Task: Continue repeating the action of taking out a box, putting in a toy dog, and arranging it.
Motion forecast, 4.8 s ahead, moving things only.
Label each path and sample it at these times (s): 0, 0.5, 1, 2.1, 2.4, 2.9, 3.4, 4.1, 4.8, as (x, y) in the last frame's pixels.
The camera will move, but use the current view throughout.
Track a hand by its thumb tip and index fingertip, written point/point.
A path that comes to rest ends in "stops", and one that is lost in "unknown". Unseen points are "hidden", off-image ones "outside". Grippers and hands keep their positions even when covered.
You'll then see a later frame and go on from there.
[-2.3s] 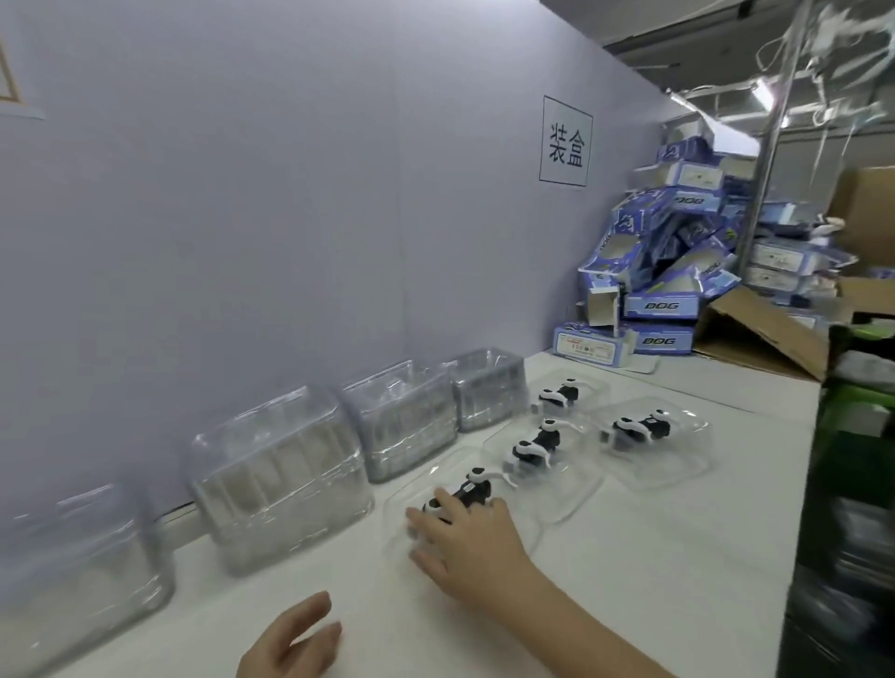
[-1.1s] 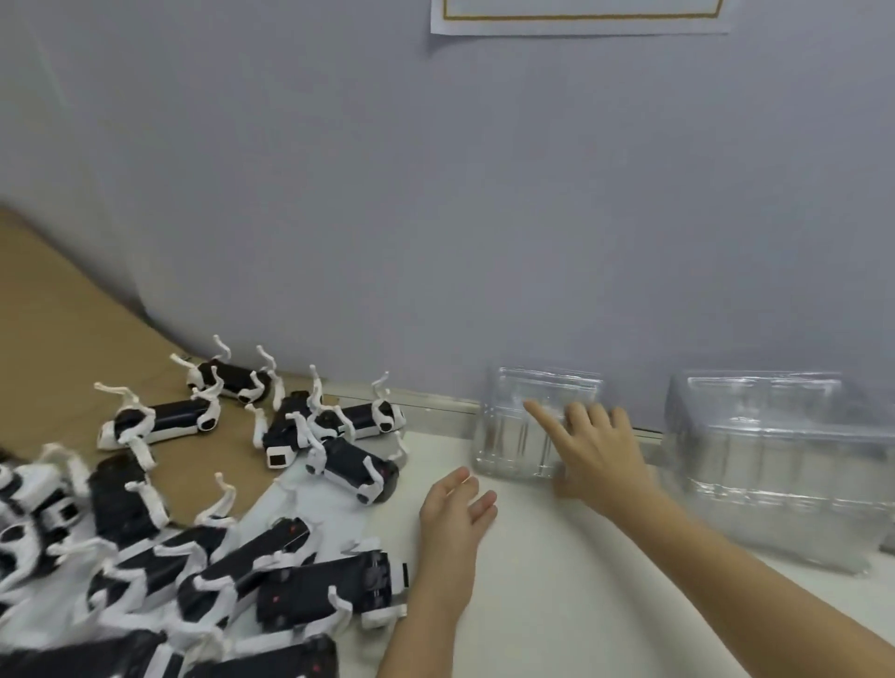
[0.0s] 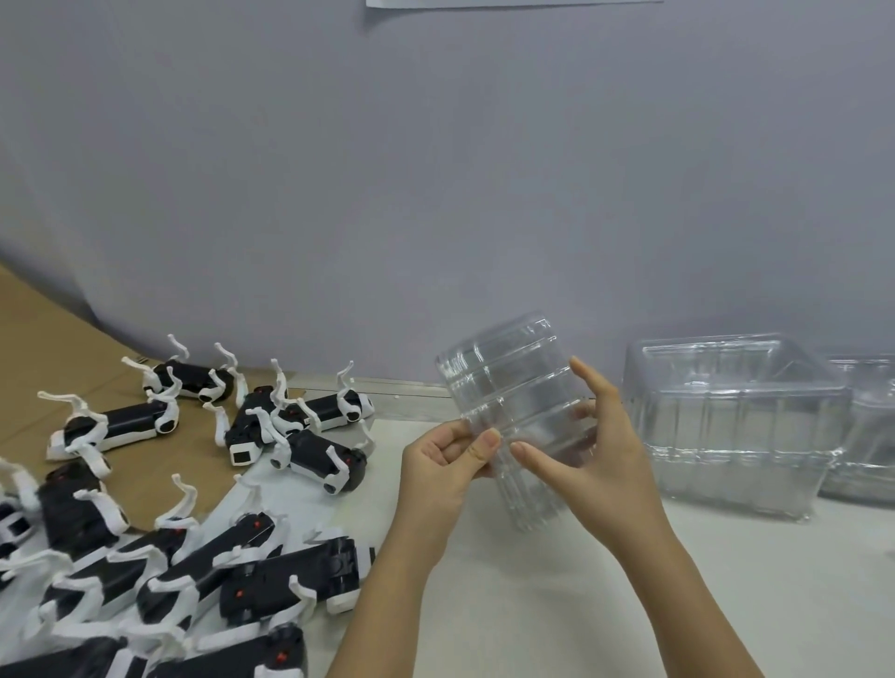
stack of clear plastic trays: (517, 412) (505, 420) (514, 415) (516, 412) (508, 413) (517, 413) (522, 389) (498, 431) (511, 419)
clear plastic tray: hidden hidden hidden hidden hidden hidden hidden (668, 341) (552, 375)
left hand: (497, 437)/(496, 430) (504, 434)/(489, 420) (496, 432)/(487, 419) (503, 444)/(494, 431) (498, 444)/(487, 447) (500, 454)/(496, 461) (512, 435)/(508, 439) (505, 478)/(493, 501) (554, 373)/(546, 365)
right hand: (506, 456)/(570, 358) (521, 438)/(552, 371) (562, 413)/(584, 356) (523, 447)/(577, 360) (495, 482)/(563, 362) (505, 461)/(589, 368) (522, 448)/(625, 343) (639, 384)/(772, 312) (532, 454)/(606, 321)

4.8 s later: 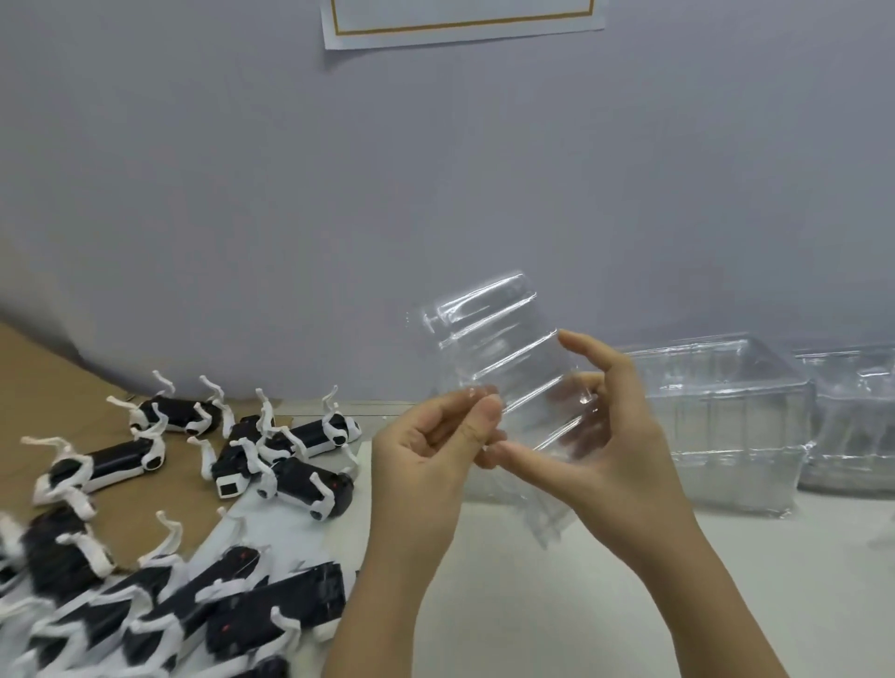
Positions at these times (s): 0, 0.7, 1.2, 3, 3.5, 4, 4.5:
clear plastic tray: (510, 391) (584, 345) (507, 547) stops
black and white toy dog: (102, 466) (102, 466) (102, 466) hidden hidden hidden (565, 399)
clear plastic tray: hidden (458, 380) (438, 364) hidden hidden hidden hidden
left hand: (507, 390)/(503, 382) (427, 390)/(446, 387) (421, 400)/(424, 394) unknown
right hand: (490, 470)/(556, 336) (605, 369)/(661, 307) (573, 553)/(561, 551) unknown

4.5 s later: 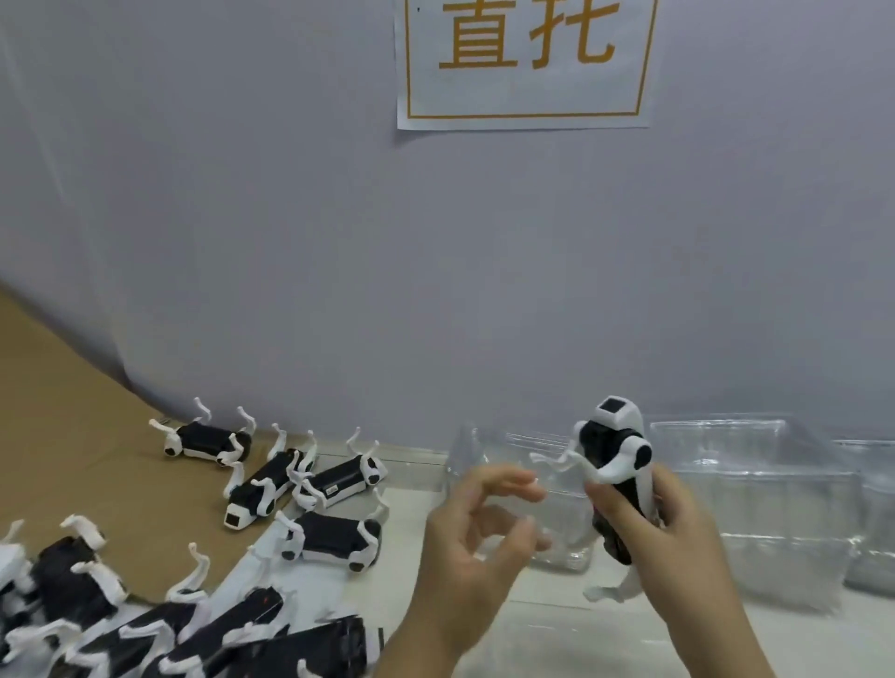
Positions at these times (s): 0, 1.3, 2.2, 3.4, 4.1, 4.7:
clear plastic tray: (566, 643) (566, 643) (566, 643) outside (582, 645) (580, 635)
black and white toy dog: (618, 475) (523, 502) (580, 518) outside outside (598, 647)
left hand: (544, 538)/(540, 478) (495, 495)/(483, 477) (536, 513)/(529, 471) outside/(492, 591) (552, 627)/(480, 526) (510, 603)/(499, 527)
right hand: (579, 485)/(591, 478) (539, 528)/(535, 447) (529, 516)/(556, 444) outside/(541, 635) (626, 633)/(680, 547) (608, 656)/(547, 652)

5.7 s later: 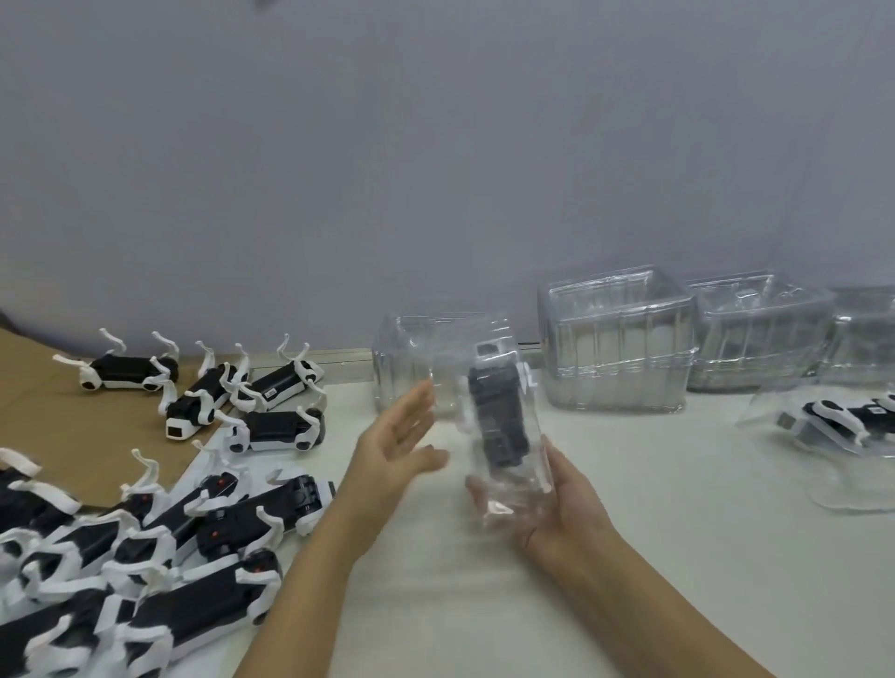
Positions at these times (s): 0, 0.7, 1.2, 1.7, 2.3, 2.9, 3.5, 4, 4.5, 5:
stack of clear plastic trays: (434, 363) (434, 363) (434, 363) (434, 363) (434, 363) (434, 363) (437, 384) (459, 357) (452, 356) (440, 354)
clear plastic tray: (496, 426) (488, 417) (572, 510) hidden hidden (735, 406) stops
black and white toy dog: (499, 412) (482, 413) (578, 482) hidden hidden (770, 377) (770, 377) hidden hidden hidden
left hand: (449, 446)/(432, 381) (445, 426)/(401, 393) (490, 474)/(495, 498) unknown
right hand: (526, 434)/(476, 448) (518, 442)/(565, 388) (606, 444)/(618, 396) unknown

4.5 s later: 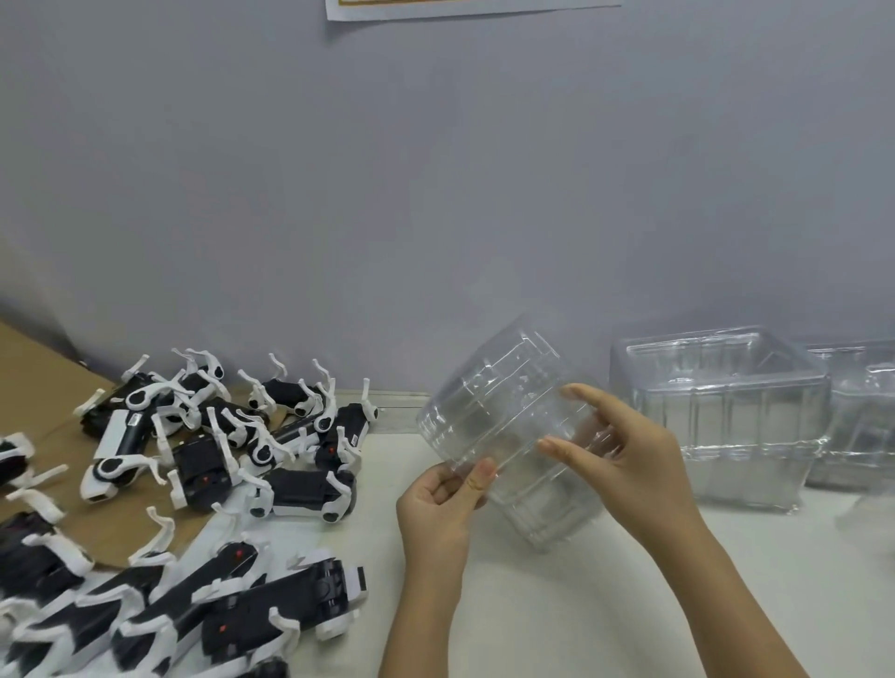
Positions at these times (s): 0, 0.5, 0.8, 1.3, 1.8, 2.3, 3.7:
stack of clear plastic trays: (515, 433) (502, 432) (485, 429) (464, 441) (466, 426) stops
clear plastic tray: hidden hidden hidden (544, 286) (574, 397) (528, 419) (595, 567)
clear plastic tray: hidden hidden hidden hidden hidden (486, 387) (458, 387)
left hand: (494, 471)/(480, 463) (489, 473)/(489, 456) (492, 466)/(486, 447) (455, 471)/(452, 460) (474, 424)/(475, 440) (528, 424)/(510, 399) (448, 435)/(448, 440)
right hand: (538, 451)/(553, 397) (495, 494)/(530, 375) (493, 502)/(530, 353) (541, 350)/(586, 257) (546, 491)/(618, 342) (514, 494)/(581, 355) (609, 555)/(609, 501)

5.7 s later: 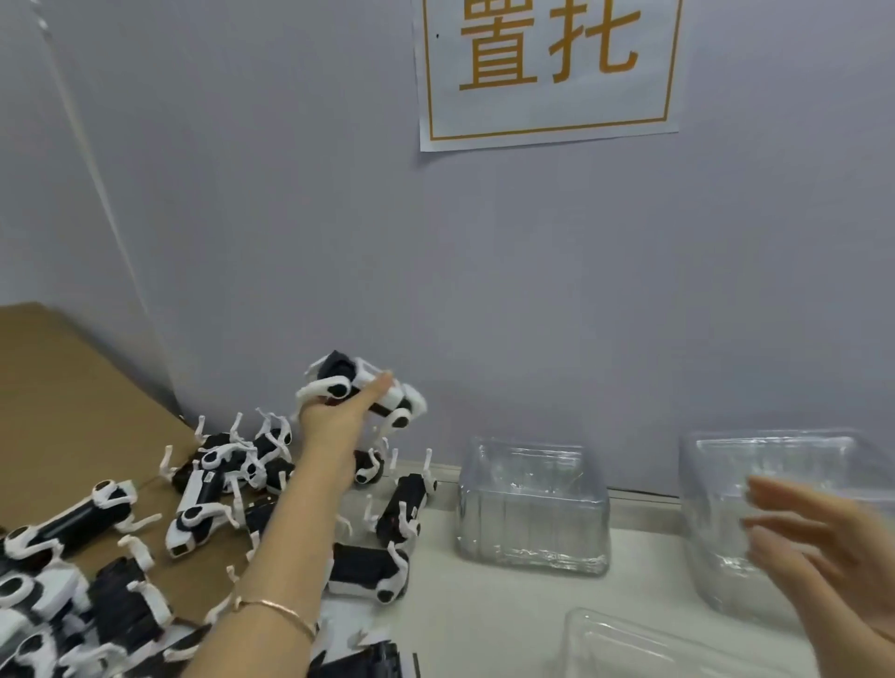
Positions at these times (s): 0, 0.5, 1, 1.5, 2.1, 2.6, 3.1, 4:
black and white toy dog: hidden (589, 531) (601, 512) (571, 556) (561, 530) (586, 562) (610, 575) outside

